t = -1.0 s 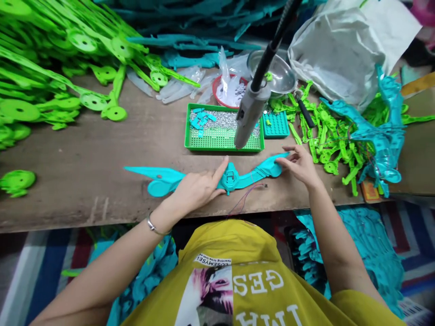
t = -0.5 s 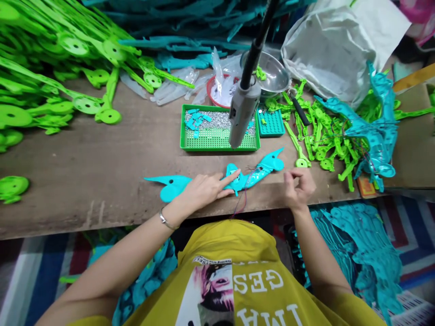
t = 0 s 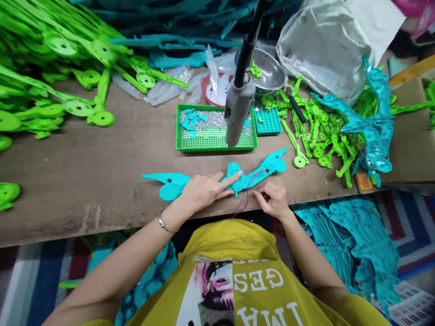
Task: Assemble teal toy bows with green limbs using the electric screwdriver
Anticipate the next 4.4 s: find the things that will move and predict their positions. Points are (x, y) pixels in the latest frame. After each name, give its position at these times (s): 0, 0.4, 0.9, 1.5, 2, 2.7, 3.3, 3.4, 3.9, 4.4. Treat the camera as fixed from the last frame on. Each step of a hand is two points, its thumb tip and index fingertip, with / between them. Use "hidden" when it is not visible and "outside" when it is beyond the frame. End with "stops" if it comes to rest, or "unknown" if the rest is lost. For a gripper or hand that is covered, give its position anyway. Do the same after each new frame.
teal toy bow half: (234, 179) (233, 176) (224, 186) (221, 183) (221, 184) (221, 183) (223, 173) (224, 172) (227, 170) (254, 180)
left hand: (231, 191)/(239, 173) (222, 183)/(235, 168) (208, 191)/(224, 180) (209, 190)/(222, 179) (211, 191)/(222, 178) (211, 191)/(222, 178) (220, 179)/(215, 172) (223, 175)/(213, 169) (227, 175)/(216, 168) (234, 184)/(243, 165)
right hand: (256, 191)/(259, 197) (263, 193)/(265, 195) (269, 180)/(265, 181) (256, 185)/(252, 186) (255, 186)/(253, 187) (252, 176)/(249, 176) (275, 186)/(277, 168) (277, 181)/(279, 163) (266, 205)/(267, 204) (295, 172)/(278, 173)

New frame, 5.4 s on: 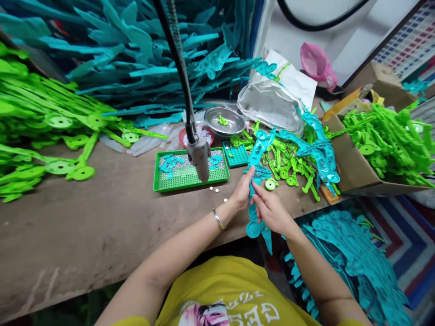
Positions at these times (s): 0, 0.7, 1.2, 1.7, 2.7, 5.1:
teal toy bow half: (258, 177) (253, 177) (254, 179) (252, 173) (263, 147) hidden
teal toy bow half: (304, 148) (304, 148) (304, 148) (304, 148) (304, 148) (339, 137)
right hand: (251, 195)/(245, 182) (275, 158)/(273, 154) (284, 154)/(279, 141) (267, 204)/(255, 196) (296, 206)/(297, 181) (356, 157)/(372, 136)

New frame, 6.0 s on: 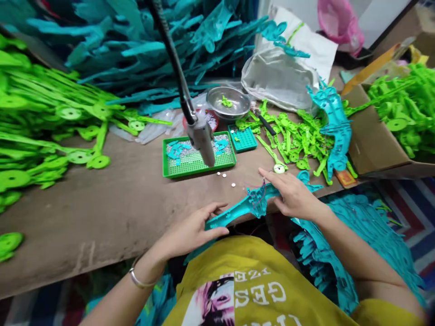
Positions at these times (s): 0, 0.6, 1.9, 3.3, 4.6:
teal toy bow half: (256, 201) (249, 200) (201, 223) (193, 214) (193, 210)
thin red and blue wire: (262, 195) (270, 201) (226, 226) (215, 219) (215, 219)
left hand: (229, 228)/(231, 207) (228, 222)/(229, 211) (174, 250)/(178, 229) (175, 233)/(175, 213) (187, 224)/(188, 207)
right hand: (277, 195)/(261, 167) (350, 178)/(356, 174) (260, 191)/(257, 189) (227, 179)/(221, 181) (221, 194)/(212, 194)

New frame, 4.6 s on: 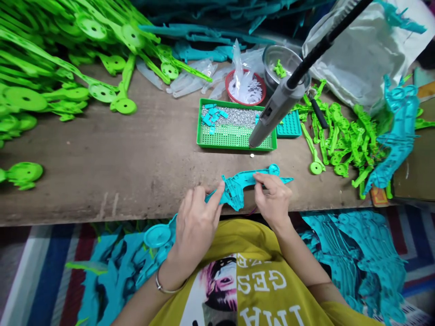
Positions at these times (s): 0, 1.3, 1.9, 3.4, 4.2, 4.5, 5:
teal toy bow half: (233, 190) (222, 185) (222, 185) (222, 192) (234, 190) (237, 190) (232, 180)
left hand: (219, 201)/(224, 184) (206, 193)/(216, 173) (204, 193)/(216, 174) (209, 200)/(215, 181) (221, 200)/(226, 181) (224, 201)/(229, 183) (221, 188)/(224, 171)
right hand: (260, 180)/(250, 177) (262, 177)/(249, 180) (261, 178)/(252, 183) (262, 165)/(253, 166) (263, 177)/(258, 177) (265, 178)/(260, 180) (257, 184)/(254, 170)

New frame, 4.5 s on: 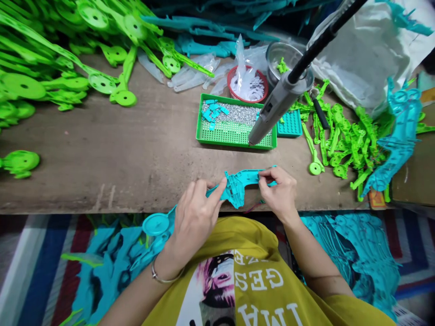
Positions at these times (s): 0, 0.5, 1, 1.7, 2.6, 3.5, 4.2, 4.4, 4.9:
teal toy bow half: (235, 187) (230, 177) stops
thin red and blue wire: (257, 206) (257, 206) (257, 206) (257, 200) (254, 204) (260, 199) (241, 198) (239, 199) (231, 193)
left hand: (221, 198)/(227, 179) (219, 184)/(222, 168) (234, 211)/(235, 205) (247, 215)/(249, 207) (235, 201)/(235, 204) (182, 211)/(182, 200) (229, 190)/(233, 186) (234, 195)/(234, 190) (224, 192)/(225, 196)
right hand: (263, 176)/(258, 178) (255, 182)/(253, 168) (266, 212)/(264, 213) (273, 183)/(272, 179) (276, 179)/(278, 175) (279, 179)/(280, 179) (246, 183)/(237, 178) (246, 182)/(237, 179) (234, 197)/(224, 179)

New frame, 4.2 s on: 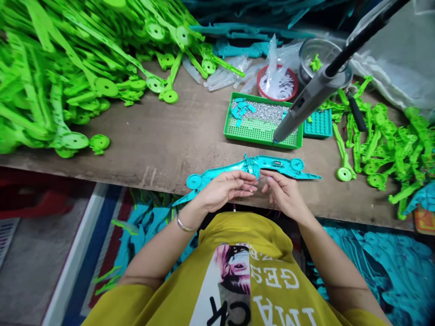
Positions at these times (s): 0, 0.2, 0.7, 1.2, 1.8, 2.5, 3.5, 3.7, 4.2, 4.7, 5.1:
teal toy bow half: (251, 167) (251, 167) (251, 167) (251, 167) (251, 169) (253, 174) stops
thin red and blue wire: (262, 190) (260, 191) (253, 185) (254, 181) (268, 193) (274, 194) (270, 200) (270, 200) (269, 203) (268, 204) hidden
left hand: (250, 182)/(253, 180) (255, 188)/(255, 184) (245, 184)/(245, 188) (241, 179)/(239, 187) (239, 176)/(242, 156) (240, 176)/(244, 169) (247, 178)/(246, 175) (247, 176)/(247, 176) (246, 176)/(249, 179) (243, 175)/(244, 176) (231, 178)/(233, 179)
right hand: (267, 177)/(258, 173) (266, 177)/(257, 173) (255, 190)/(247, 171) (260, 181)/(250, 178) (273, 164)/(268, 169) (265, 169)/(264, 174) (263, 171)/(262, 174) (263, 171)/(261, 175) (263, 173)/(261, 177) (260, 175)/(258, 179) (265, 185)/(259, 176)

